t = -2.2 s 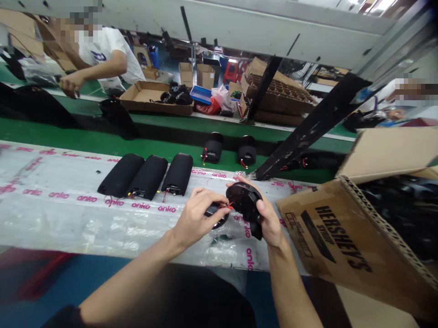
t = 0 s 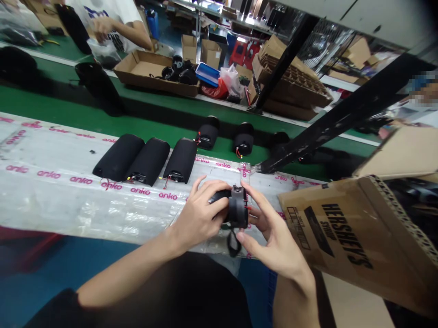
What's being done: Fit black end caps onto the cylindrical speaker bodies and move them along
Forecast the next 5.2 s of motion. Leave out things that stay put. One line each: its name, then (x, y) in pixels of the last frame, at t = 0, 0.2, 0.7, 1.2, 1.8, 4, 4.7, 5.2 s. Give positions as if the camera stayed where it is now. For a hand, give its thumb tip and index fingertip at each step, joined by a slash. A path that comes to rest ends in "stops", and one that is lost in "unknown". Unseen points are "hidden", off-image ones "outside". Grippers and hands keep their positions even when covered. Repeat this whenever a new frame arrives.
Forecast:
black cylindrical speaker body: (219, 206) (220, 204) (222, 206) (231, 203) (235, 206) (156, 90) (150, 90) (150, 90)
black end cap with strap: (238, 207) (241, 204) (233, 203) (233, 200) (233, 201) (146, 61) (144, 66) (144, 66)
black cylindrical speaker body: (208, 133) (208, 133) (208, 133) (208, 133) (208, 133) (233, 170) (231, 201) (235, 202)
left hand: (222, 204)/(230, 207) (228, 201)/(231, 202) (223, 205)/(230, 195) (215, 188)/(224, 182) (206, 194)/(214, 191) (163, 93)/(151, 87) (226, 215)/(218, 179) (230, 214)/(226, 183)
right hand: (235, 229)/(242, 183) (237, 222)/(245, 181) (222, 218)/(240, 182) (213, 217)/(242, 182) (234, 213)/(235, 201) (225, 181)/(242, 156) (232, 212)/(235, 186) (233, 213)/(241, 194)

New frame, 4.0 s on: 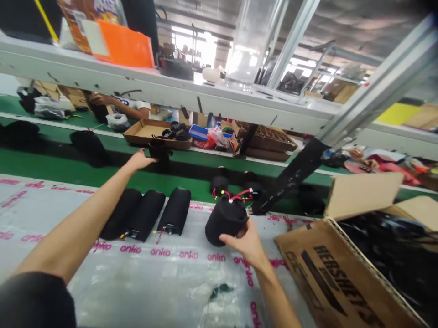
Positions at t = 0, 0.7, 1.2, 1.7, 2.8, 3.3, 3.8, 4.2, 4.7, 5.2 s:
black cylindrical speaker body: (161, 155) (167, 176) stops
black end cap with strap: (157, 144) (166, 167) stops
black cylindrical speaker body: (225, 222) (224, 255) (229, 257) (226, 257) (235, 258) (234, 260) (232, 265) (236, 261) (235, 263) (235, 266)
black end cap with strap: hidden hidden hidden hidden hidden hidden outside (251, 275) (277, 263) (263, 278)
left hand: (166, 155)/(156, 151) (224, 273)/(214, 230) (227, 272)/(221, 234) (221, 235)/(219, 244) (228, 278)/(223, 264) (238, 270)/(240, 263) (244, 277)/(243, 268) (244, 253)/(247, 257) (252, 261)/(250, 264) (245, 252)/(246, 262)
right hand: (220, 232)/(233, 204) (230, 268)/(231, 235) (232, 269)/(238, 244) (233, 279)/(237, 237) outside outside/(436, 274) outside (251, 291)/(253, 277) (293, 265)/(266, 241) (264, 302)/(262, 258)

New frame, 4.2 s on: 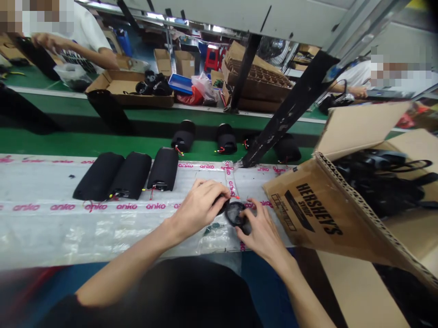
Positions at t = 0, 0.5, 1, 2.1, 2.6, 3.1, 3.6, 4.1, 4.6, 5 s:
black cylindrical speaker body: (216, 202) (214, 204) (215, 206) (217, 203) (213, 200) (212, 199) (213, 198) (206, 199) stops
black end cap with strap: (237, 214) (259, 201) (241, 211) (246, 204) (245, 201) (243, 202) (243, 205) (223, 202) (215, 198) (224, 197)
left hand: (226, 196)/(229, 199) (233, 201)/(232, 204) (227, 195)/(229, 203) (230, 199)/(231, 197) (228, 201)/(231, 198) (226, 199)/(229, 201) (224, 200)/(228, 201) (211, 196)/(216, 195) (203, 187)/(216, 179) (214, 204)/(218, 196)
right hand: (237, 225)/(239, 215) (272, 200)/(250, 185) (242, 229)/(239, 195) (237, 218)/(251, 188) (244, 214)/(247, 184) (242, 217)/(240, 183) (240, 219)/(238, 184) (216, 220)/(228, 185) (201, 216)/(224, 186) (222, 213)/(229, 184)

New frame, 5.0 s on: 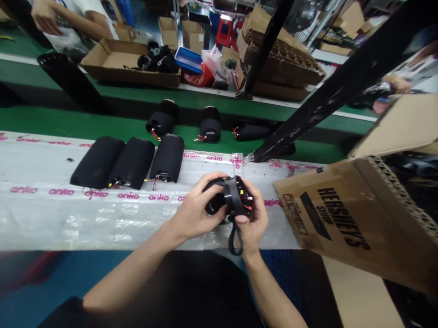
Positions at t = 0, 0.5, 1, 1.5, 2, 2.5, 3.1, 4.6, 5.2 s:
black end cap with strap: (237, 199) (222, 196) (224, 202) (220, 204) (220, 201) (220, 201) (225, 201) (226, 199) (221, 204)
left hand: (224, 204)/(229, 196) (226, 202)/(231, 191) (230, 209)/(233, 196) (232, 208)/(234, 192) (209, 229)/(220, 180) (205, 193)/(218, 178) (208, 193)/(216, 184) (212, 190)/(227, 180) (209, 191)/(225, 181)
right hand: (236, 219)/(243, 183) (221, 218)/(243, 181) (232, 227)/(239, 184) (220, 221)/(240, 184) (212, 216)/(233, 186) (220, 215)/(233, 185) (238, 202)/(242, 189) (236, 200)/(237, 187) (236, 202)/(237, 194)

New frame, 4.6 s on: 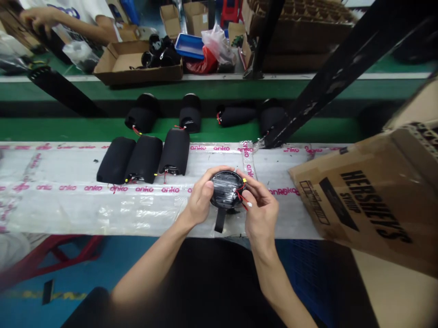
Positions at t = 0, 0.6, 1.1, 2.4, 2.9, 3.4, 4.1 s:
black cylindrical speaker body: (222, 195) (219, 195) (210, 194) (60, 96) stops
black end cap with strap: (227, 189) (194, 209) (203, 197) (28, 76) stops
black cylindrical speaker body: (142, 114) (142, 114) (142, 114) (126, 117) (78, 128) (85, 170) (81, 172)
black cylindrical speaker body: (190, 113) (190, 113) (190, 113) (151, 111) (212, 181) (229, 197) (228, 199)
left hand: (212, 180)/(229, 169) (210, 181)/(227, 171) (219, 214)/(230, 169) (114, 114)/(105, 121) (80, 134)/(62, 126) (85, 171)/(71, 163) (229, 221)/(217, 178)
right hand: (240, 189)/(241, 176) (240, 191)/(241, 183) (246, 190)/(241, 182) (165, 105)/(171, 102) (224, 180)/(226, 161) (244, 208)/(236, 170) (235, 212)/(243, 177)

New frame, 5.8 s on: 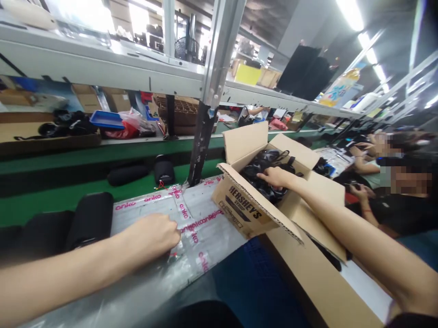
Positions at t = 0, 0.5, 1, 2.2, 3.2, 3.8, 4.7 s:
black cylindrical speaker body: (166, 242) (152, 249) (153, 255) (149, 251) (150, 250) (148, 253) (145, 257)
black end cap with strap: hidden hidden (213, 298) (185, 230) (180, 240) (176, 239) (159, 250)
left hand: (167, 234)/(165, 247) (169, 260)/(168, 241) (166, 242)/(165, 246) (166, 239)/(167, 239) (165, 240)/(167, 238) (160, 246)/(160, 246) (152, 251)/(161, 239)

